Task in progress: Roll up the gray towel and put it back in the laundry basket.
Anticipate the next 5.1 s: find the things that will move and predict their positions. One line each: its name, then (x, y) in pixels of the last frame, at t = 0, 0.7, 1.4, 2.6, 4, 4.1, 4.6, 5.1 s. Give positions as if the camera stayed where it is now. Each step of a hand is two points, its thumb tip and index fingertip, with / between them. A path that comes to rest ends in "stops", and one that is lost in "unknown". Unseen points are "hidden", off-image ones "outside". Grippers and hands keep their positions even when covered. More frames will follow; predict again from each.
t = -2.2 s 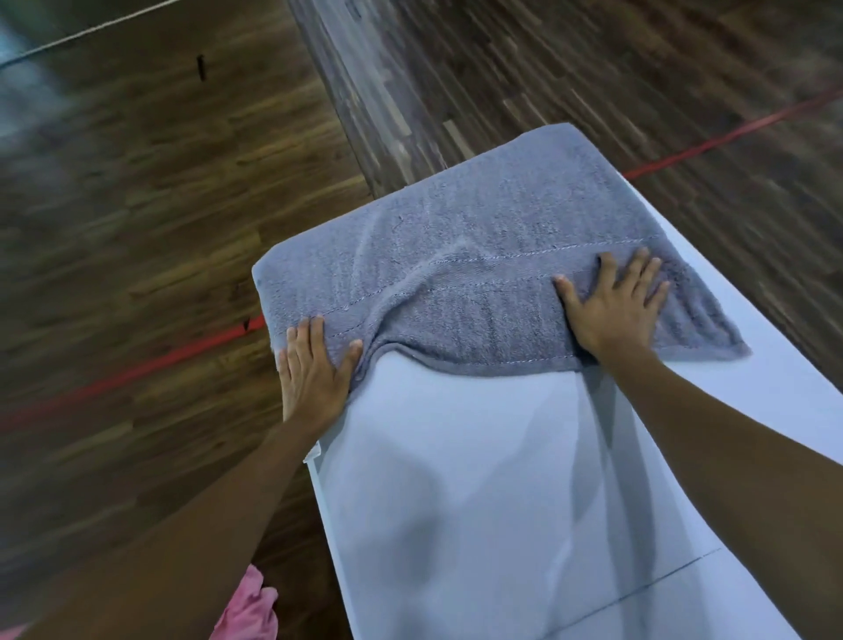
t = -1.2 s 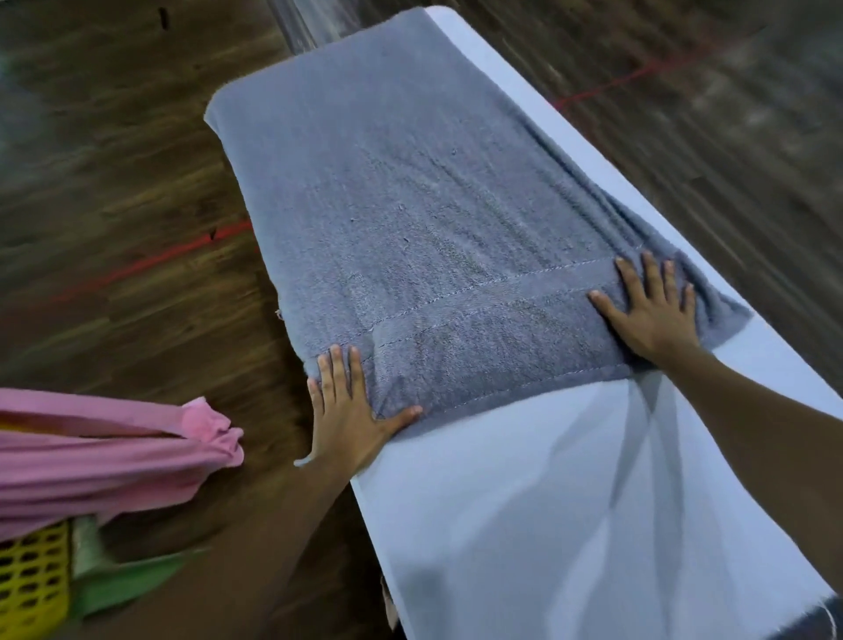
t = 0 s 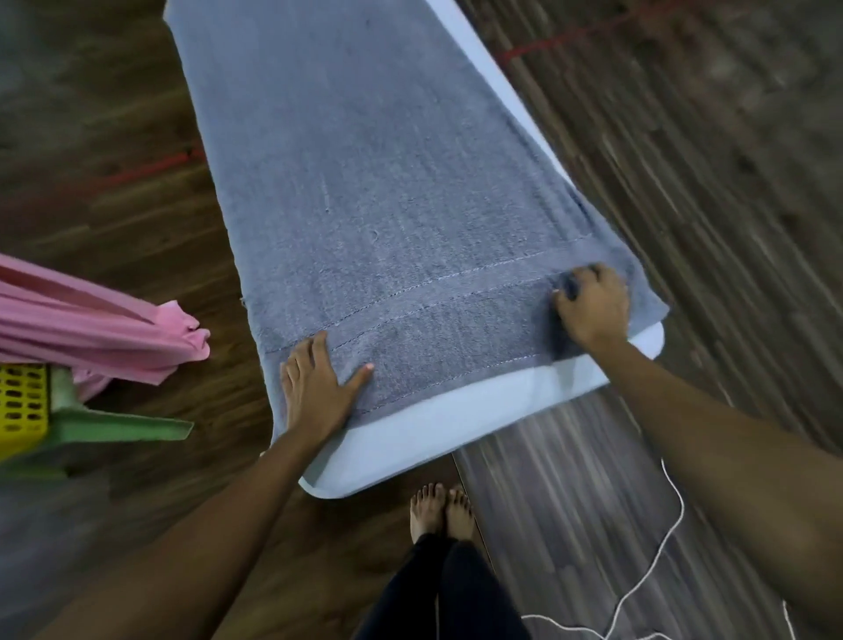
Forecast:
gray towel: (382, 172) (396, 141) (396, 141) (396, 61) (432, 36) (427, 29) (414, 24) (411, 37)
left hand: (367, 364)/(320, 331) (727, 242)/(714, 251) (598, 221)/(588, 217) (611, 252)/(593, 259) (623, 205)/(622, 215) (620, 190)/(601, 200) (602, 173)/(588, 177) (635, 209)/(624, 202)
right hand: (555, 290)/(569, 277) (810, 272)/(797, 266) (637, 177)/(631, 184) (555, 175)/(534, 194) (586, 178)/(578, 188) (592, 176)/(582, 185) (595, 157)/(587, 161) (560, 139)/(548, 151)

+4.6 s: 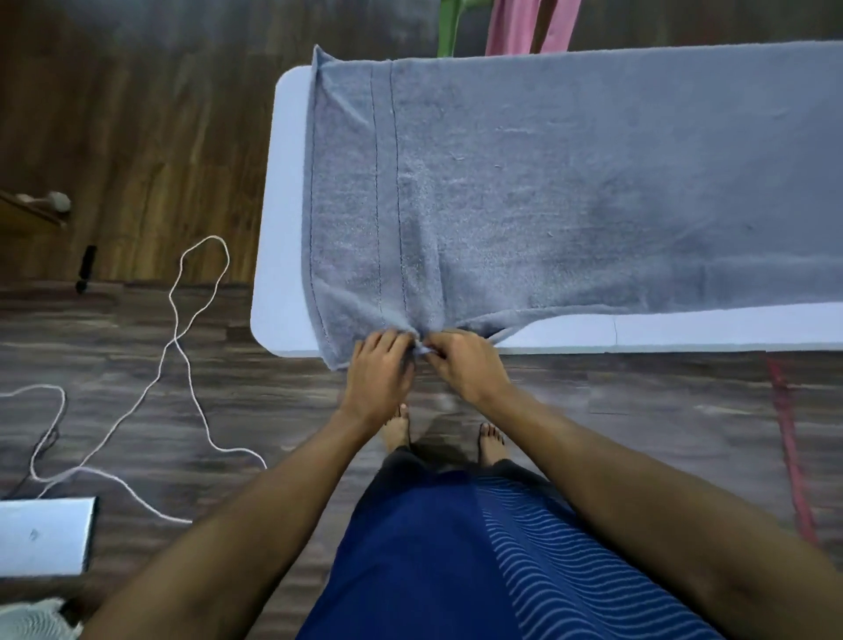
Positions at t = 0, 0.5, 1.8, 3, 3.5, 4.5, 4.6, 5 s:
gray towel: (632, 185) (627, 192) (606, 202) (575, 211) (582, 209) (590, 208) (589, 211) (552, 214)
left hand: (411, 363)/(412, 345) (363, 381)/(370, 365) (682, 388)/(686, 356) (819, 373)/(828, 362) (839, 378)/outside outside outside (841, 344)/(836, 360)
right hand: (424, 353)/(427, 350) (480, 358)/(477, 347) (720, 366)/(721, 361) outside outside outside outside outside

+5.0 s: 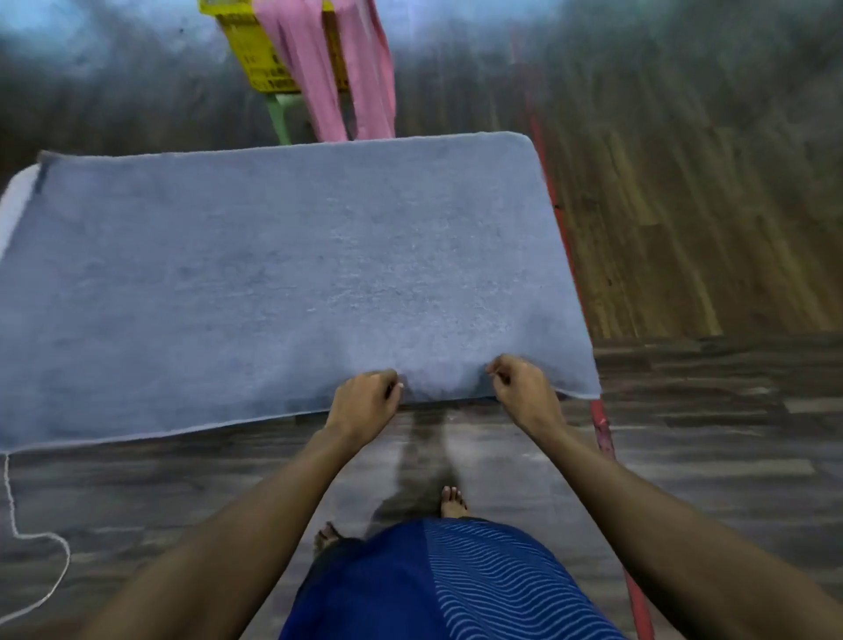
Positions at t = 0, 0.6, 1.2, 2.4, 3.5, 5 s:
gray towel: (296, 274) (296, 274) (296, 274) (296, 274) (305, 289) (307, 288)
left hand: (397, 384)/(388, 398) outside outside outside (53, 165)/(57, 170) (58, 157)/(61, 158)
right hand: (497, 376)/(490, 376) (69, 417)/(52, 425) outside outside outside outside

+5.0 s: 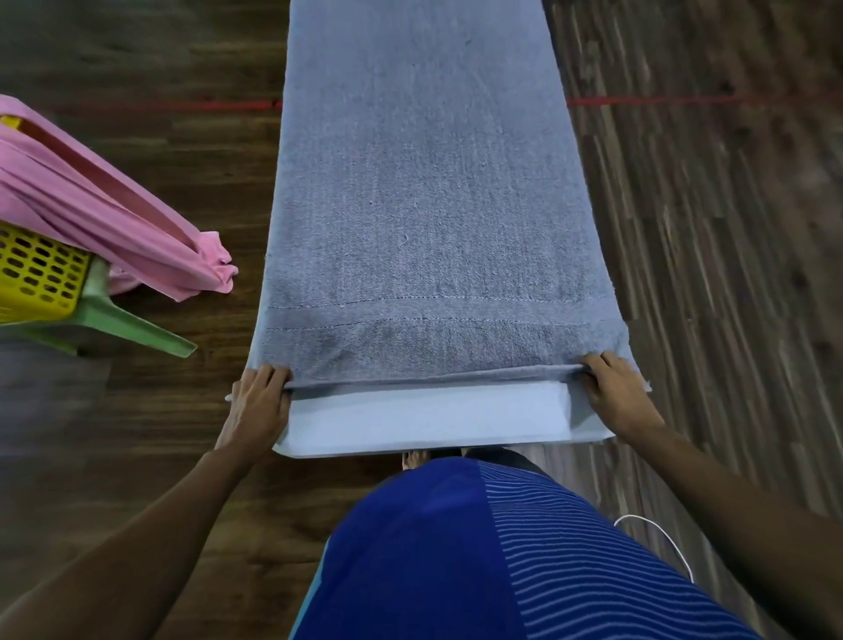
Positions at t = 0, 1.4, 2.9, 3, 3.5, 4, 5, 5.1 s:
left hand: (283, 389)/(286, 384) (291, 388)/(291, 380) (308, 386)/(312, 381) (311, 387)/(310, 390) (303, 387)/(312, 367) (307, 368)/(304, 380) (312, 363)/(311, 376) (306, 361)/(307, 358)
right hand: (587, 380)/(587, 373) (591, 383)/(585, 372) (575, 372)/(569, 365) (574, 367)/(570, 366) (570, 377)/(563, 359) (565, 354)/(565, 350) (553, 359)/(547, 351) (564, 352)/(564, 338)

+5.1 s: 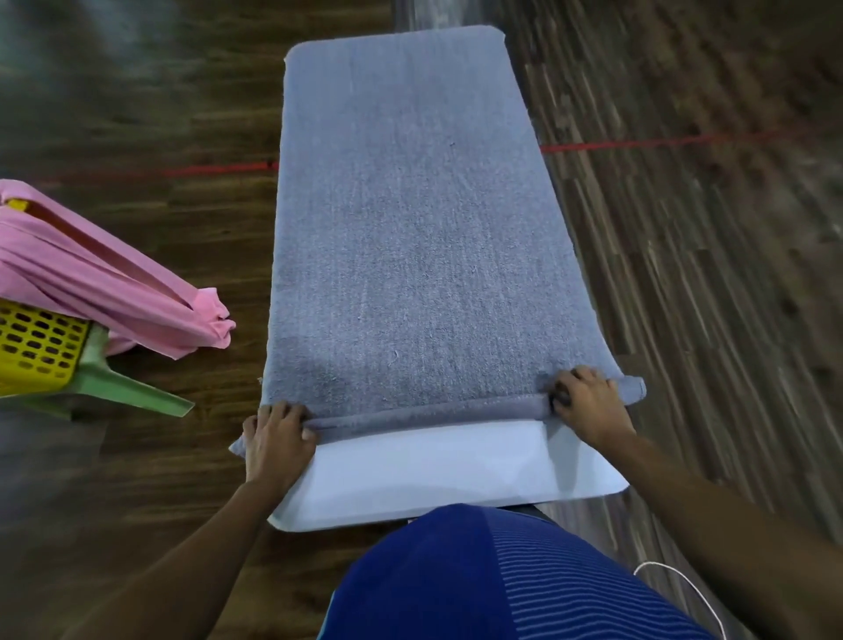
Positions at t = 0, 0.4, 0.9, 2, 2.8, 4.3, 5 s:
left hand: (305, 431)/(305, 427) (317, 452)/(323, 430) (309, 426)/(310, 422) (302, 451)/(308, 421) (307, 456)/(308, 423) (304, 419)/(305, 410) (304, 412)/(305, 400)
right hand: (564, 406)/(562, 391) (565, 433)/(557, 408) (565, 406)/(559, 391) (567, 423)/(557, 399) (560, 431)/(548, 396) (559, 399)/(552, 388) (561, 395)/(562, 378)

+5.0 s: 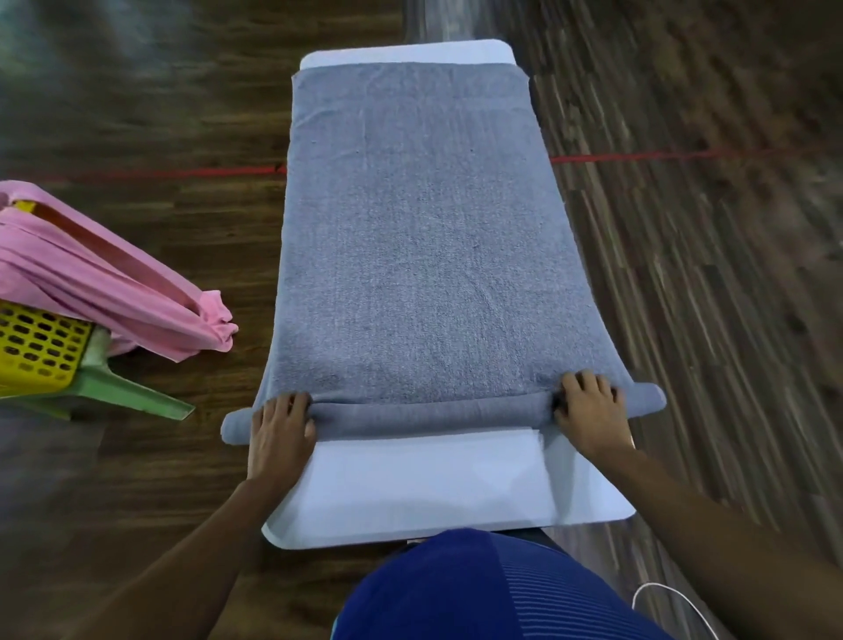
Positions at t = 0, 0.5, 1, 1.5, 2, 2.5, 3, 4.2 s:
gray towel: (428, 251) (429, 250) (429, 264) (432, 260) (428, 256) (427, 264) (429, 270) (435, 281)
left hand: (306, 427)/(307, 415) (313, 434)/(317, 421) (314, 446)/(315, 429) (316, 414)/(317, 422) (326, 412)/(325, 403) (335, 414)/(330, 418) (331, 433)/(328, 405) (335, 409)/(332, 415)
right hand: (567, 415)/(569, 399) (565, 417)/(557, 396) (569, 431)/(559, 405) (550, 392)/(546, 384) (549, 414)/(548, 387) (544, 393)/(544, 388) (561, 426)/(553, 396) (550, 396)/(547, 383)

